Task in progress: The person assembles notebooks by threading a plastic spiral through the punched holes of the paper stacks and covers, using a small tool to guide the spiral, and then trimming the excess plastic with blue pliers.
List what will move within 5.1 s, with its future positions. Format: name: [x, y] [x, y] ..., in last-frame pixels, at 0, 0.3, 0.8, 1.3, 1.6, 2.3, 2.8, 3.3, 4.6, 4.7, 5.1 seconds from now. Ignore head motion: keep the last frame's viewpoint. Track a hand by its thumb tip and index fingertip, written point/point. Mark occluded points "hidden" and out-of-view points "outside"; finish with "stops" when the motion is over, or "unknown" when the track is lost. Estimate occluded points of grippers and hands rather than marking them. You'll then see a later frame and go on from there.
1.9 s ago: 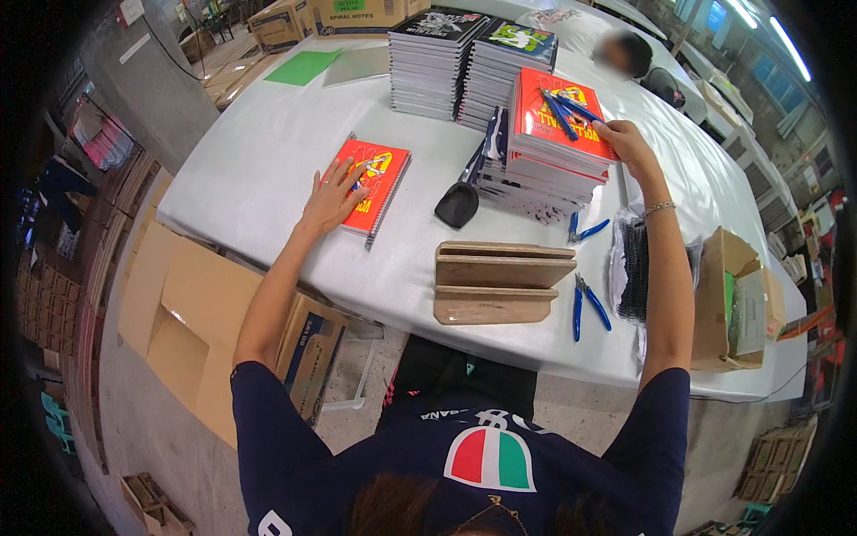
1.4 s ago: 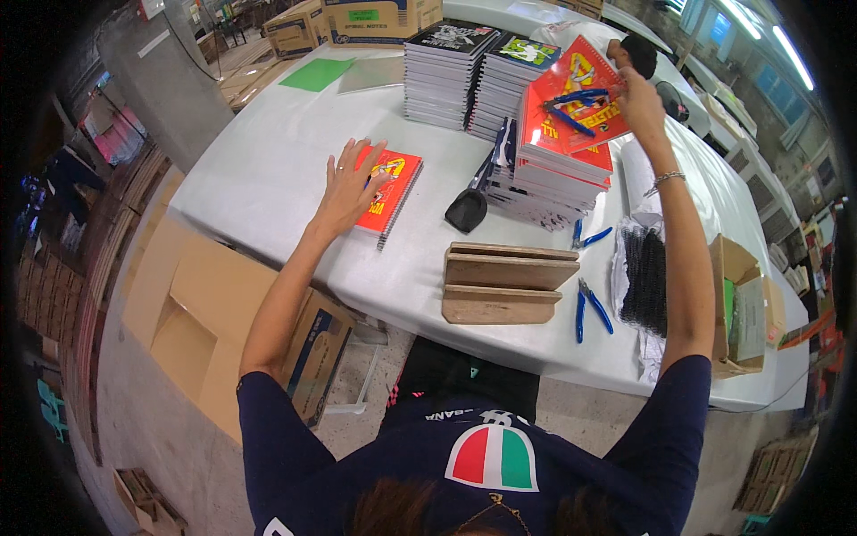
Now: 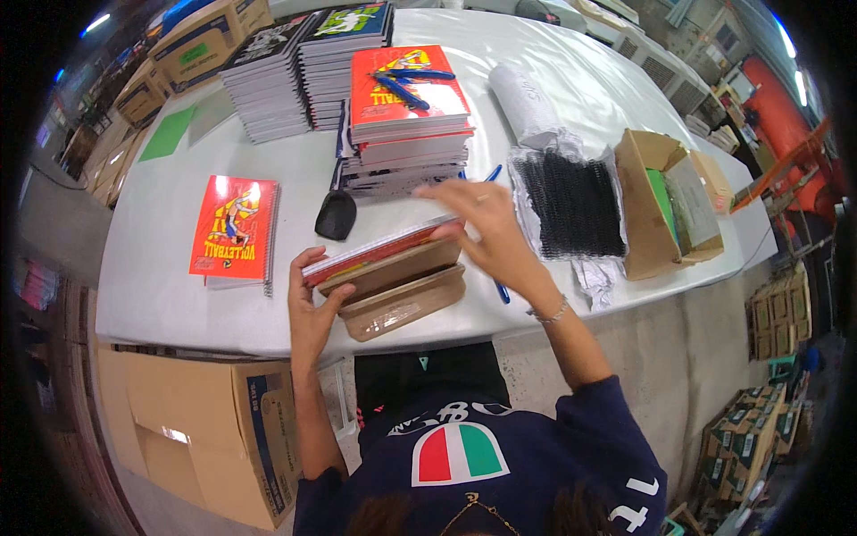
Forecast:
red volleyball notebook: [382, 252] [362, 256] [362, 254] [360, 256] [364, 255] [363, 253] [365, 252] [363, 255] [344, 253] [353, 244] [353, 246]
slotted wooden stand: [399, 292] [362, 296] [362, 296] [362, 296] [362, 296] [362, 296] [362, 296] [362, 296] [348, 297] [354, 289] [347, 296]
black rounded pad tool: [335, 216] [335, 216] [335, 216] [335, 216] [335, 216] [335, 216] [335, 216] [335, 216] [348, 216] [363, 215] [419, 211]
black spiral coil: hidden hidden hidden [606, 202] [623, 212] [553, 285] [480, 243] [479, 254] [495, 273] [505, 276] [486, 257]
left hand: [351, 290]/[315, 249] [311, 263]/[279, 224] [283, 270]/[259, 248] [450, 265]/[426, 226] [459, 264]/[431, 227] [451, 253]/[426, 242] [448, 254]/[429, 245] [449, 263]/[433, 242] [449, 268]/[445, 247] [458, 262]/[454, 244] [462, 258]/[453, 238]
right hand: [454, 218]/[438, 189] [577, 243]/[589, 226] [620, 225]/[617, 220] [607, 203]/[609, 190] [636, 215]/[638, 202] [580, 214]/[571, 196] [464, 253]/[461, 238] [464, 262]/[458, 250] [348, 237]/[352, 212] [354, 223]/[357, 204] [439, 218]/[424, 200]

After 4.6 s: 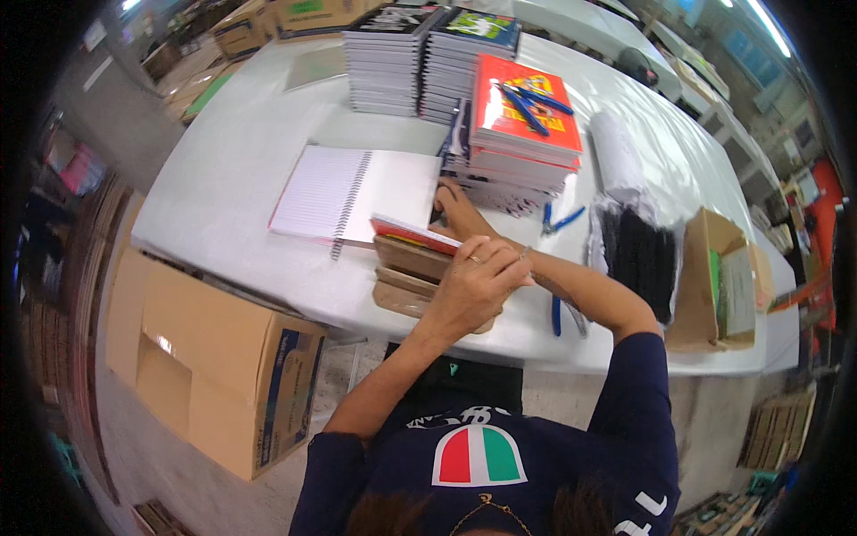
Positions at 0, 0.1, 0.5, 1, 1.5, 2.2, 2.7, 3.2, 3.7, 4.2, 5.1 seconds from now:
red volleyball notebook: [431, 240] [442, 234] [441, 236] [437, 237] [441, 243] [441, 250] [454, 259] [455, 262] [461, 263] [457, 263] [458, 245]
slotted wooden stand: [423, 281] [431, 276] [422, 281] [420, 281] [418, 284] [430, 287] [434, 292] [437, 292] [452, 296] [451, 295] [450, 288]
black rounded pad tool: [437, 206] [450, 210] [506, 225] [552, 247] [535, 251] [529, 278] [500, 247] [498, 253] [474, 228] [451, 226] [449, 213]
black spiral coil: [565, 301] [573, 307] [562, 285] [565, 276] [556, 283] [537, 291] [525, 283] [522, 281] [510, 270] [490, 267] [473, 239]
left hand: [526, 284]/[529, 264] [535, 281]/[538, 264] [540, 280]/[539, 259] [533, 285]/[528, 264] [515, 279]/[497, 257] [499, 286]/[491, 236] [503, 284]/[478, 219] [491, 282]/[454, 223] [459, 268]/[412, 212] [437, 264]/[406, 211] [413, 233]/[397, 204]
right hand: [428, 226]/[440, 204] [437, 215]/[446, 199] [520, 237]/[511, 215] [599, 241]/[562, 242] [559, 265]/[542, 254] [558, 286]/[538, 274] [526, 270]/[513, 252] [520, 261]/[509, 257] [496, 249]/[488, 239] [468, 261]/[466, 244] [451, 225]/[467, 216]

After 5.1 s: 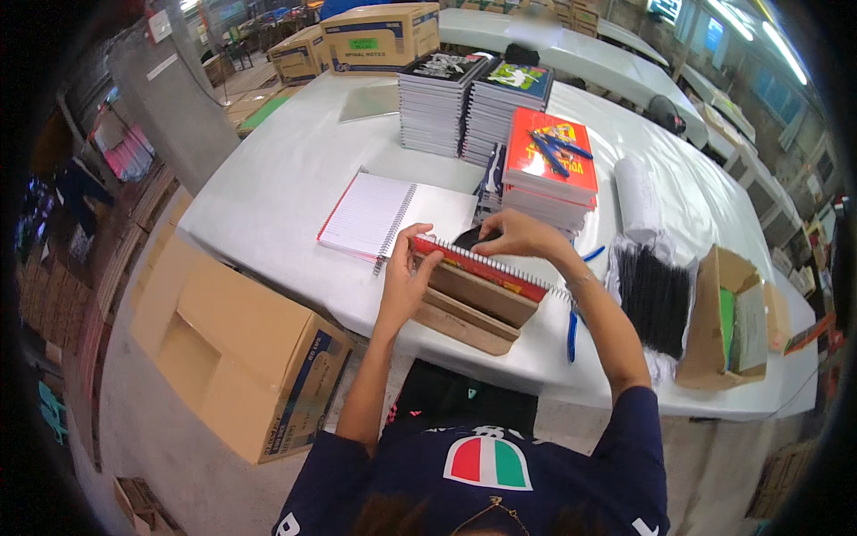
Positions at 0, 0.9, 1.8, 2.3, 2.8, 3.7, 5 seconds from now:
red volleyball notebook: [388, 220] [388, 220] [388, 220] [388, 220] [388, 220] [376, 214] [344, 211]
red volleyball notebook: [479, 271] [474, 270] [485, 281] [484, 281] [483, 279] [449, 244] [362, 177]
black rounded pad tool: [473, 240] [451, 229] [492, 253] stops
blue-handled pliers: [573, 330] [573, 330] [469, 323] [435, 312] [540, 330] [585, 327] [585, 327]
black spiral coil: [493, 265] [482, 263] [489, 272] [487, 270] [487, 272] [423, 205] [339, 151]
left hand: [440, 257]/[428, 230] [429, 247]/[425, 220] [434, 276]/[435, 273] [434, 283]/[442, 268] [433, 282]/[438, 266] [399, 266]/[407, 240] [358, 242]/[349, 210]
right hand: [474, 252]/[489, 246] [463, 241]/[468, 245] [464, 345]/[486, 303] [431, 336]/[444, 296] [521, 341]/[546, 310] [531, 221]/[502, 202] [418, 136]/[395, 137]

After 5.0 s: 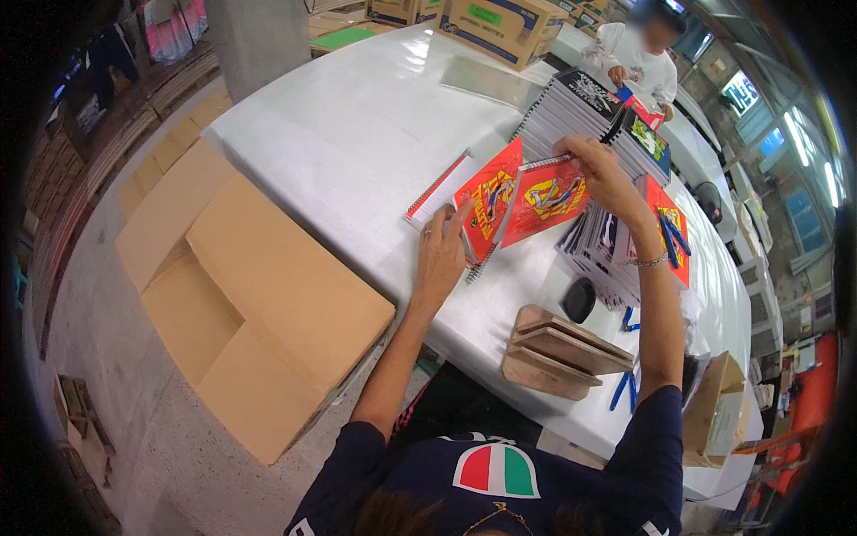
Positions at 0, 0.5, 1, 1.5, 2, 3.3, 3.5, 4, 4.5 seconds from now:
red volleyball notebook: [466, 201] [462, 255] [462, 255] [462, 255] [462, 255] hidden hidden hidden hidden
red volleyball notebook: [549, 197] [477, 197] [468, 207] [465, 205] stops
red volleyball notebook: [668, 230] [668, 230] [668, 230] [668, 230] [668, 230] [667, 205] [706, 206] [645, 337] [586, 333]
black spiral coil: [552, 161] [447, 172] stops
left hand: [458, 236]/[467, 200] [411, 222]/[405, 194] [433, 218]/[422, 192] [434, 191]/[415, 169] [424, 174]/[428, 165] [525, 246]/[525, 219] [529, 259]/[531, 233] [517, 301]/[521, 278] [541, 324]/[530, 277]
right hand: [577, 166]/[557, 154] [487, 153]/[464, 131] [507, 213]/[494, 189] [544, 247]/[529, 240] [463, 267]/[457, 261] [703, 235]/[702, 229] [734, 241]/[739, 229] [701, 362]/[701, 351] [641, 360]/[646, 338]

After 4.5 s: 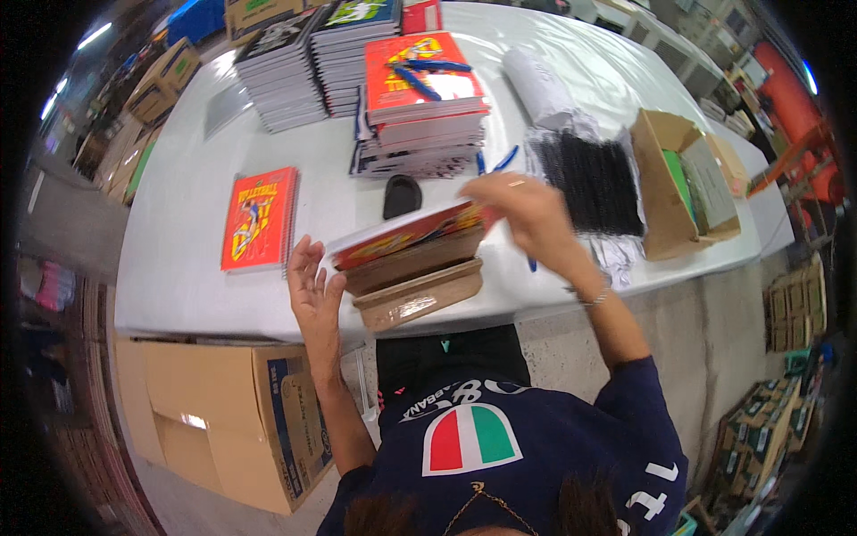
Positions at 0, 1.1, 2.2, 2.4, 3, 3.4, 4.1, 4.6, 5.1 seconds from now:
red volleyball notebook: [408, 236] [385, 237] [388, 236] [386, 242] [385, 241] [383, 244] [394, 241] [388, 246] [387, 247]
slotted wooden stand: [415, 281] [415, 281] [415, 281] [415, 281] [415, 281] [415, 281] [415, 281] [399, 276] [396, 281]
black rounded pad tool: [402, 197] [402, 197] [402, 197] [402, 197] [402, 197] [400, 192] [493, 225] [469, 232] [475, 246]
black spiral coil: hidden [637, 196] [500, 226] [500, 234] [522, 279] [507, 275] [524, 273] [534, 285] [511, 278]
left hand: [344, 272]/[308, 241] [338, 242]/[292, 210] [467, 240]/[444, 227] [466, 244]/[449, 229] [477, 267]/[472, 247] [440, 251]/[430, 237] [463, 259]/[440, 231] [445, 264]/[418, 245] [441, 262]/[423, 243]
right hand: [494, 211]/[468, 189] [646, 196]/[645, 195] [491, 234]/[484, 219] [492, 242]/[481, 229] [477, 212]/[464, 206] [396, 226]/[380, 195] [506, 220]/[472, 205] [477, 237]/[472, 235] [484, 248]/[479, 246]

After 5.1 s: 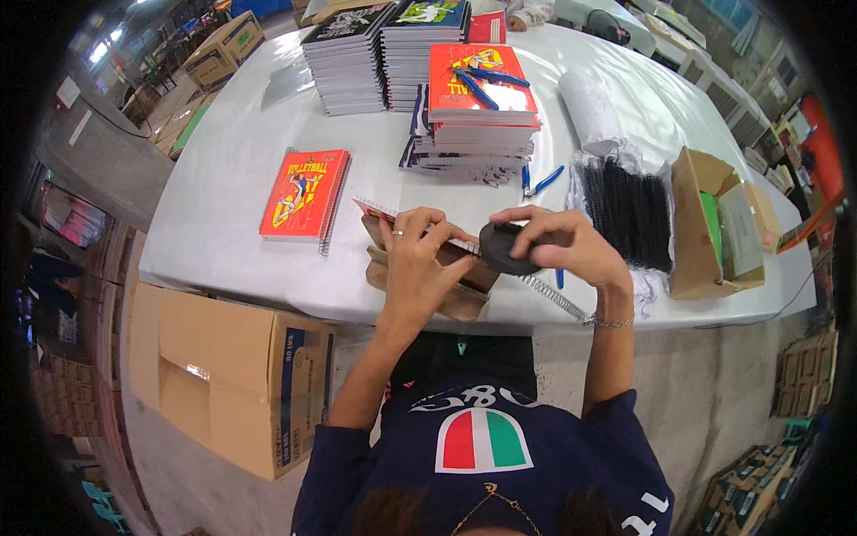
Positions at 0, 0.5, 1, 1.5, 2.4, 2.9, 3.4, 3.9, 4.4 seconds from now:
red volleyball notebook: [426, 237] [425, 237] [430, 237] [433, 235] [431, 223] [435, 225] [437, 220] [438, 217] [429, 221]
black rounded pad tool: [510, 248] [505, 260] [508, 226] [478, 222] [464, 203] [465, 153] [451, 198] [454, 158] [414, 194]
black spiral coil: [538, 285] [537, 297] [520, 274] [516, 263] [491, 229] [492, 231] [478, 223] [474, 221] [459, 219]
left hand: [475, 259]/[461, 238] [470, 270]/[466, 235] [476, 264]/[459, 205] [485, 263]/[449, 194] [450, 229]/[406, 186] [432, 220]/[390, 180] [415, 215]/[386, 177] [405, 206]/[377, 167] [388, 206]/[370, 171]
right hand: [518, 251]/[513, 249] [531, 280]/[526, 271] [510, 196]/[498, 218] [489, 201]/[472, 185] [475, 180]/[452, 160] [470, 155]/[466, 155] [440, 183]/[458, 178] [453, 149]/[443, 145] [409, 183]/[438, 188]

